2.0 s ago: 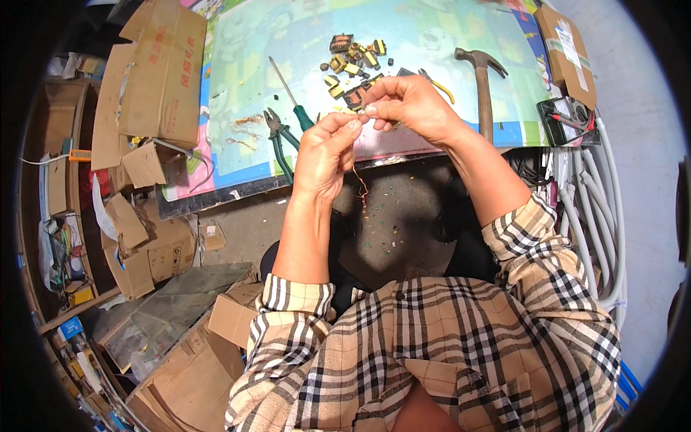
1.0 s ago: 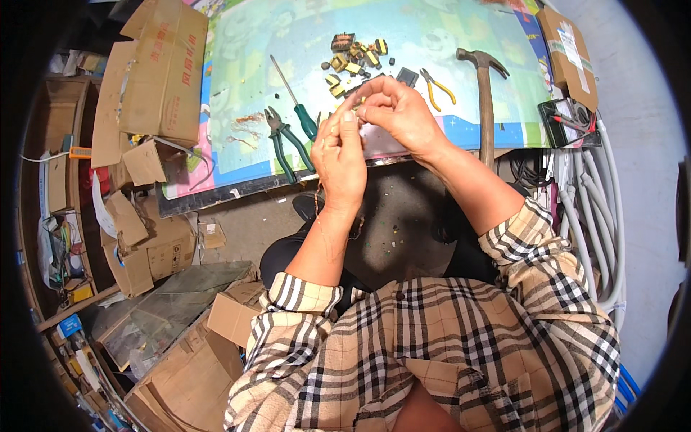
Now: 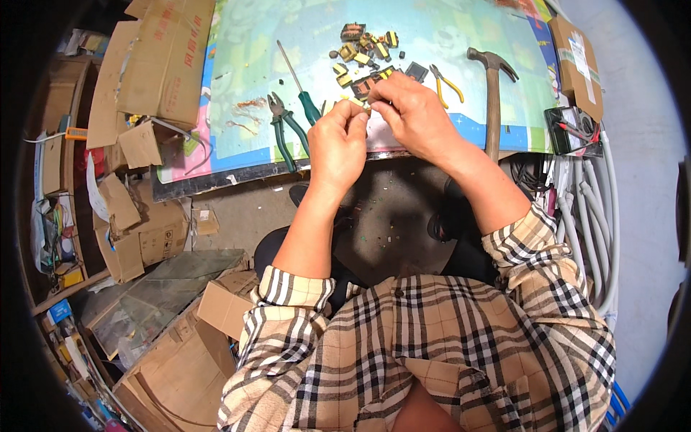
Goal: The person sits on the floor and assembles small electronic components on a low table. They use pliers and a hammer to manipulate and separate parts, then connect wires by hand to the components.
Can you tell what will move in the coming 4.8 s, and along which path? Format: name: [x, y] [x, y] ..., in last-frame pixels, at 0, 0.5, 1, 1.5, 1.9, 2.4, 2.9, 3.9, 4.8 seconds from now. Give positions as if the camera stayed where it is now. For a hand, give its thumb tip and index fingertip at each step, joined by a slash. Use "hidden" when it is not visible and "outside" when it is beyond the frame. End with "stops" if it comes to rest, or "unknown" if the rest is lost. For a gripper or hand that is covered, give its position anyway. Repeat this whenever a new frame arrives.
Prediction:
thin copper wire: [352, 178] [352, 179] [360, 200] [351, 223] [348, 221] [344, 212] hidden hidden hidden
left hand: [360, 115]/[361, 119] [365, 116]/[370, 120] [363, 109]/[366, 113] [360, 112]/[364, 114] [368, 115]/[373, 114] [360, 106]/[364, 114] [371, 113]/[367, 116] [364, 114]/[363, 115] [373, 121]/[369, 116]
right hand: [378, 106]/[378, 97] [383, 107]/[383, 101] [393, 89]/[394, 89] [385, 105]/[382, 100] [383, 103]/[383, 100] [380, 108]/[377, 104] [386, 108]/[384, 104] stops

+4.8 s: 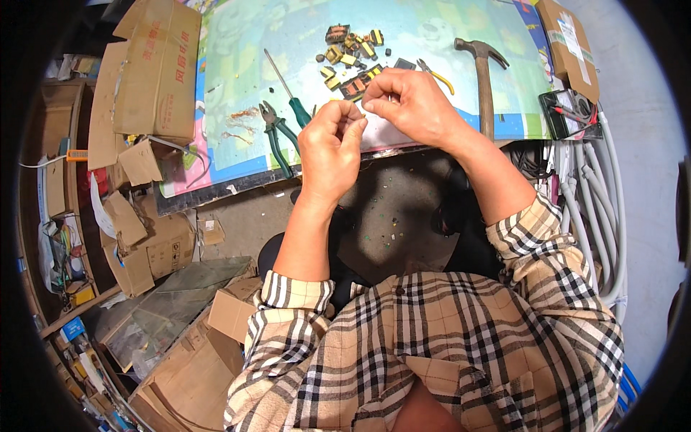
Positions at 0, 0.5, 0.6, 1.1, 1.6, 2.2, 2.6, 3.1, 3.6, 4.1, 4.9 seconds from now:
thin copper wire: hidden [371, 195] [351, 180] [351, 184] [360, 203] hidden hidden hidden hidden hidden [356, 194]
small copper-colored coil core: [364, 116] [351, 111] [358, 115] [353, 112] [353, 110] [359, 119] [360, 125] [359, 129] [340, 113] [350, 115] [346, 116]
left hand: [361, 121]/[356, 117] [353, 115]/[346, 111] [358, 119]/[351, 114] [352, 118]/[347, 112] [353, 114]/[352, 110] [352, 121]/[350, 123] [351, 126]/[350, 125] [353, 130]/[352, 131] [333, 116]/[331, 115] [340, 121]/[339, 122] [339, 118]/[339, 120]
right hand: [372, 105]/[374, 103] [378, 106]/[379, 105] [380, 98]/[381, 98] [394, 89]/[396, 88] [371, 110]/[372, 105] [368, 104]/[371, 99] [369, 109]/[373, 108] [388, 94]/[394, 97] [366, 121]/[354, 96] [359, 117]/[361, 112] [371, 153]/[375, 154]

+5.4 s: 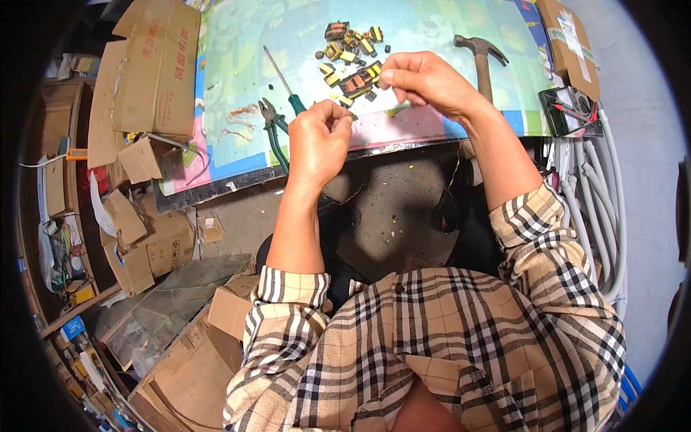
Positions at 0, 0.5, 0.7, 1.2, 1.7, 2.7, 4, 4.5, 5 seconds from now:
thin copper wire: [354, 194] [341, 213] [342, 222] [340, 204] [357, 182] [400, 159] [455, 131] [407, 98] [341, 145]
small copper-colored coil core: [354, 117] [346, 112] [339, 108] [413, 102] stops
left hand: [345, 120]/[343, 120] [339, 114]/[338, 119] [331, 113]/[330, 114] [333, 108]/[335, 119] [287, 77]/[304, 78] [287, 78]/[323, 85] [385, 133]/[393, 144] [406, 114]/[408, 123] [273, 80]/[284, 90]
right hand: [384, 79]/[382, 90] [391, 73]/[392, 83] [393, 83]/[397, 94] [391, 62]/[393, 74] [325, 151]/[335, 157] [336, 131]/[337, 131] [474, 1]/[471, 13] [418, 11]/[410, 30] [334, 127]/[336, 136]

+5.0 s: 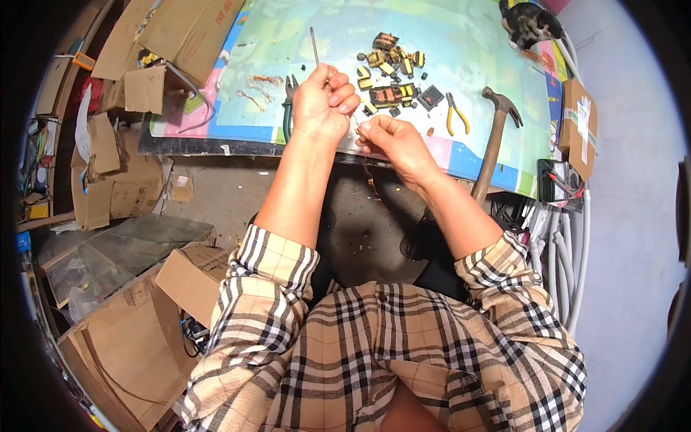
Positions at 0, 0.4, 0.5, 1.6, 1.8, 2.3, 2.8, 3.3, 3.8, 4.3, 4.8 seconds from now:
thin copper wire: [362, 146] [358, 121] [364, 121] [438, 132] [433, 134] [384, 108] [372, 106] [361, 104] [351, 103] [255, 91] hidden
left hand: [323, 60]/[331, 74] [329, 60]/[340, 77] [325, 61]/[336, 78] [429, 128]/[429, 125] [430, 140]/[433, 159] [379, 90]/[393, 93] [343, 70]/[353, 72] [348, 79]/[354, 79] [340, 81]/[349, 79] [240, 81]/[243, 79] [277, 53]/[284, 53]
right hand: [362, 127]/[359, 135] [364, 116]/[362, 136] [369, 114]/[369, 135] [443, 72]/[446, 83] [433, 74]/[448, 89] [382, 122]/[397, 137] [359, 118]/[349, 137] [363, 135]/[369, 140] [363, 132]/[375, 139] [436, 106]/[438, 101] [440, 129]/[443, 127]

